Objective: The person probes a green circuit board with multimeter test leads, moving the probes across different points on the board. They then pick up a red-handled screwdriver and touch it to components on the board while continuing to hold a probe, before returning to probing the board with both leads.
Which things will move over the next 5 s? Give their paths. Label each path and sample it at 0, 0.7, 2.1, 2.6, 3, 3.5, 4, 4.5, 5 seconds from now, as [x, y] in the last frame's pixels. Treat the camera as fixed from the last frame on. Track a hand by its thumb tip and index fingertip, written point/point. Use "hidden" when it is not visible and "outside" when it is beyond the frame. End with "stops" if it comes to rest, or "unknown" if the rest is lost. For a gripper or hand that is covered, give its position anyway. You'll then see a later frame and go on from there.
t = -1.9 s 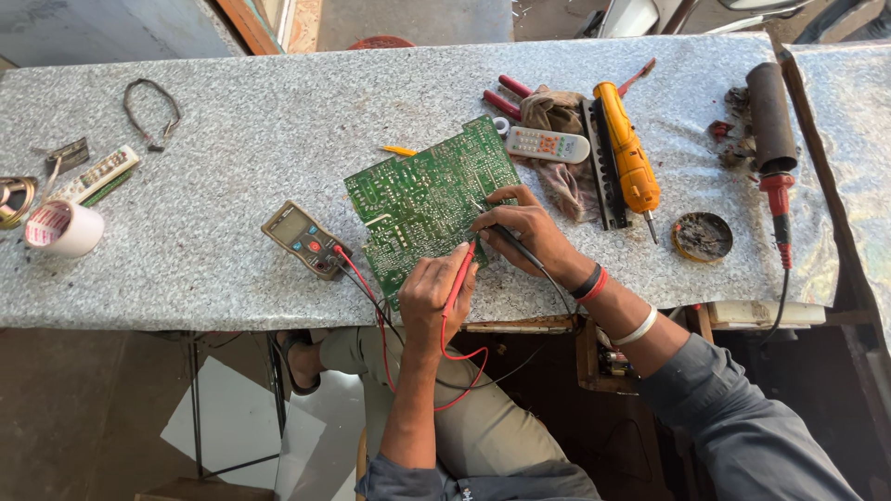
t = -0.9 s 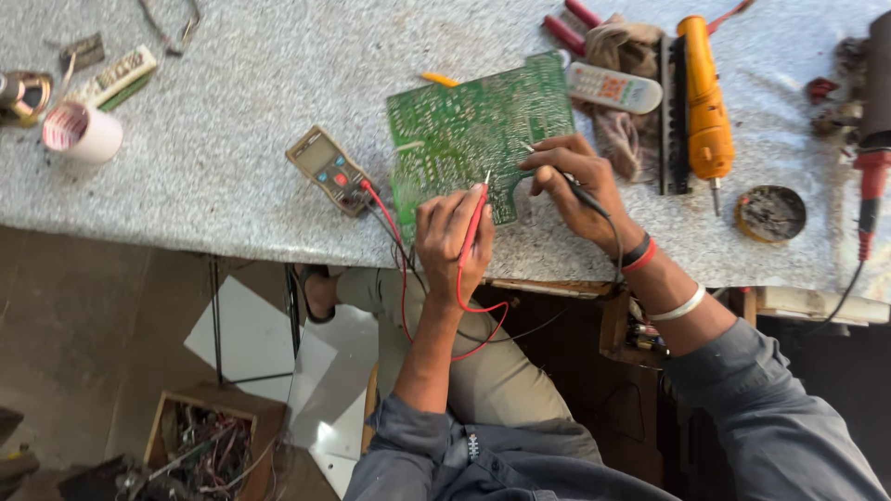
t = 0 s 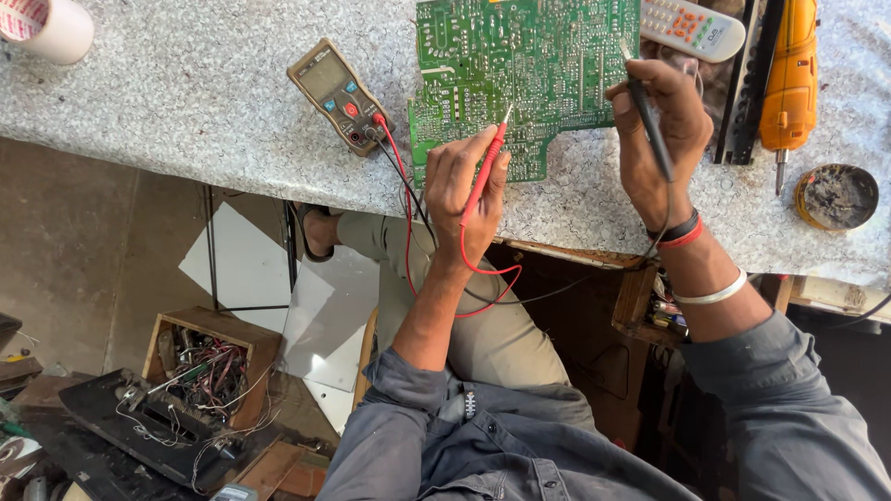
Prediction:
red multimeter probe: [484, 170] [504, 183] [499, 189] [493, 202] [493, 204] [494, 202] [495, 201] [498, 199] [503, 196]
left hand: [510, 153]/[493, 129] [528, 168]/[519, 142] [516, 160]/[514, 140] [506, 172]/[506, 155] [507, 174]/[506, 158] [509, 172]/[509, 153] [509, 173]/[510, 152] [512, 171]/[512, 152] [519, 167]/[516, 147]
right hand: [620, 91]/[633, 70] [590, 135]/[585, 121] [605, 119]/[597, 97] [603, 122]/[600, 95] [603, 121]/[599, 95] [600, 115]/[602, 93] [608, 101]/[613, 92] [605, 108]/[601, 101] [607, 113]/[599, 103]

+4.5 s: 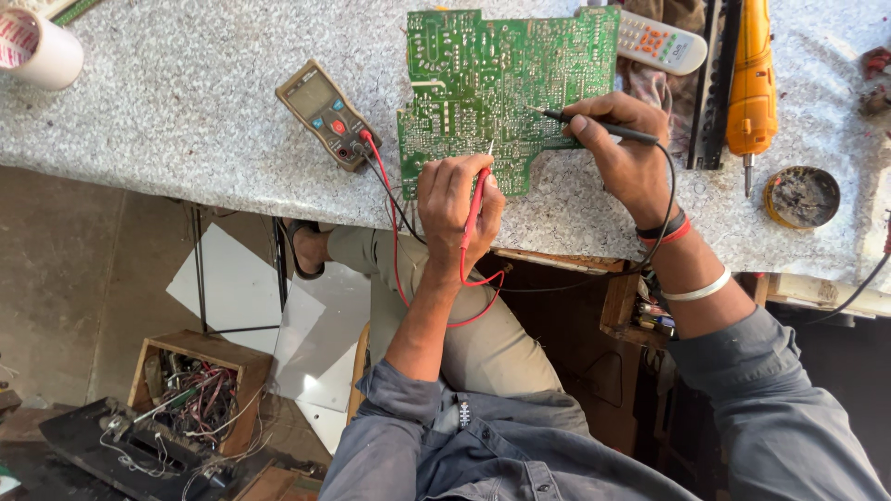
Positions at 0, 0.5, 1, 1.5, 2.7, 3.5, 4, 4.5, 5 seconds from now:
green circuit board: [503, 100] [502, 103] [502, 103] [502, 103] [503, 110] [513, 120] stops
black multimeter probe: [601, 127] [599, 128] [598, 129] [597, 130] [660, 104] [673, 86] [657, 124] [684, 100] [684, 100]

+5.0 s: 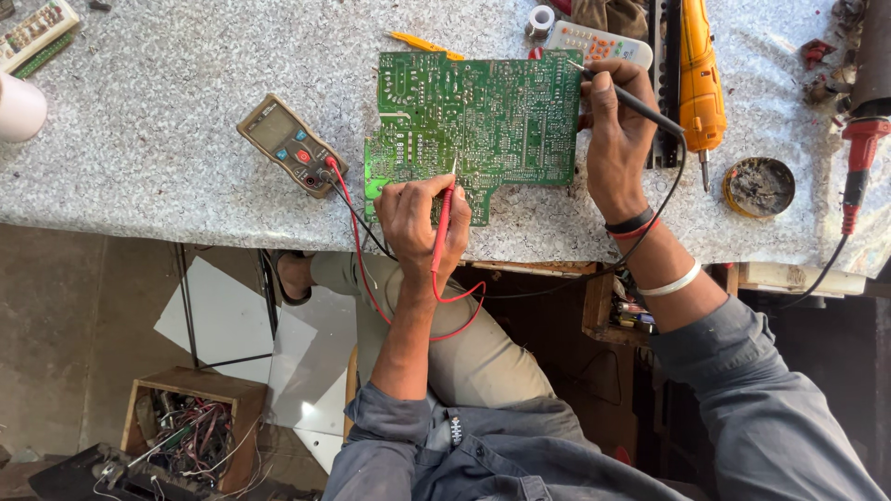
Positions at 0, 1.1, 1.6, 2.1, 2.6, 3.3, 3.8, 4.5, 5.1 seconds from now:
black multimeter probe: [633, 102] [604, 113] [615, 111] [615, 110] [617, 112] [614, 119] stops
right hand: [603, 77]/[595, 72] [560, 101]/[582, 54] [576, 111]/[583, 55] [568, 102]/[584, 56] [571, 120]/[587, 52] [564, 96]/[589, 58] [580, 95]/[593, 69] [572, 103]/[600, 73] [570, 115]/[596, 68]

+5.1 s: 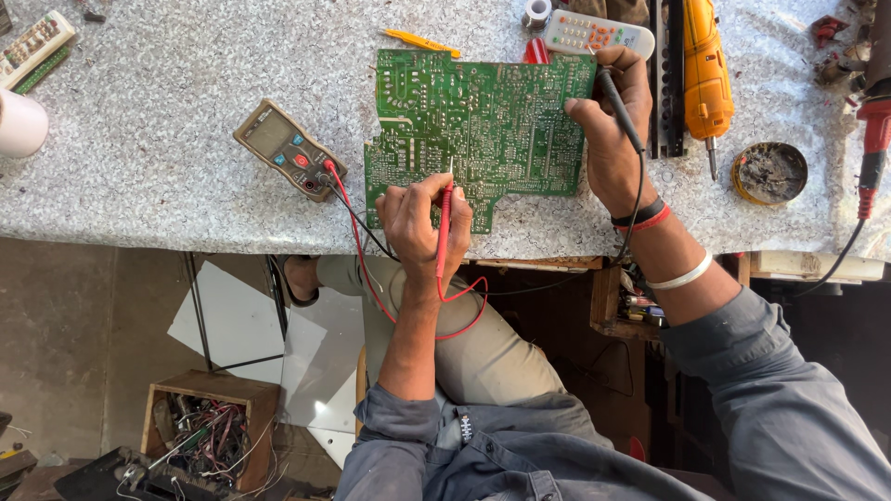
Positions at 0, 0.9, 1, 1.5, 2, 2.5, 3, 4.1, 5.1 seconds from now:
black multimeter probe: [621, 110] [623, 114] [623, 114] [626, 117] [638, 121] [639, 122] [638, 123] [629, 122] [640, 121]
right hand: [573, 106]/[599, 58] [578, 90]/[598, 62] [579, 88]/[599, 63] [582, 83]/[601, 67] [607, 67]/[602, 78] [611, 66]/[603, 77] [599, 86]/[589, 68] [589, 83]/[591, 57] [600, 96]/[593, 64]

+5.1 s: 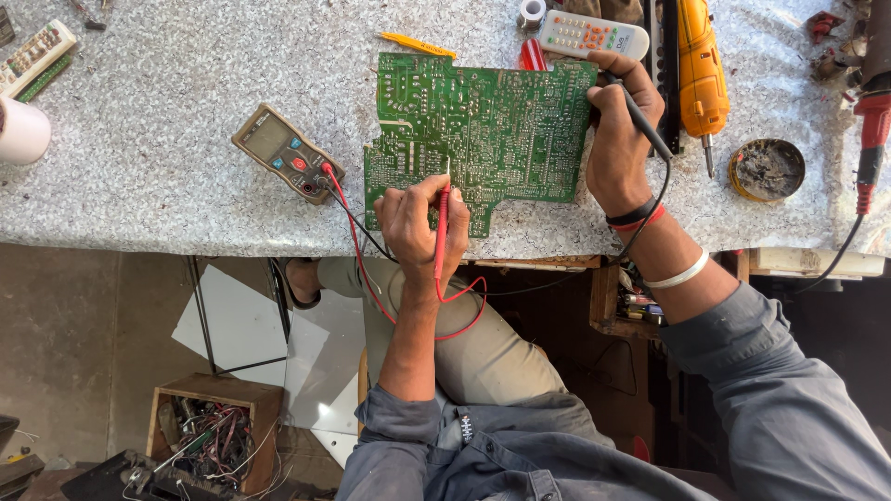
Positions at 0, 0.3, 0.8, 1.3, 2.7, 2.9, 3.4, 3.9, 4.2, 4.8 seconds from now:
right hand: [598, 92]/[591, 60] [595, 91]/[592, 61] [593, 90]/[592, 64] [591, 86]/[590, 59] [588, 76]/[590, 59] [586, 76]/[589, 60] [587, 74]/[585, 59] stops

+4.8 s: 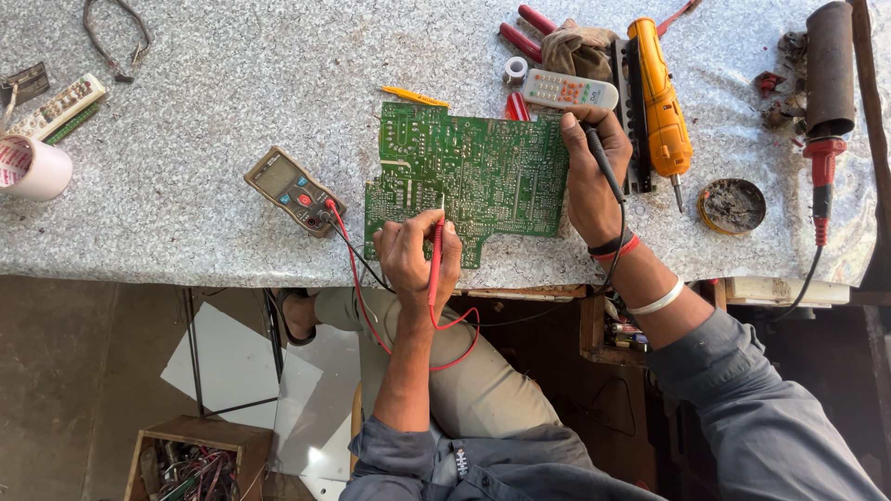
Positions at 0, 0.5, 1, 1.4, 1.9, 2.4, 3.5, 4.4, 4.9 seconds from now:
right hand: [568, 117]/[565, 119] [574, 130]/[567, 118] stops

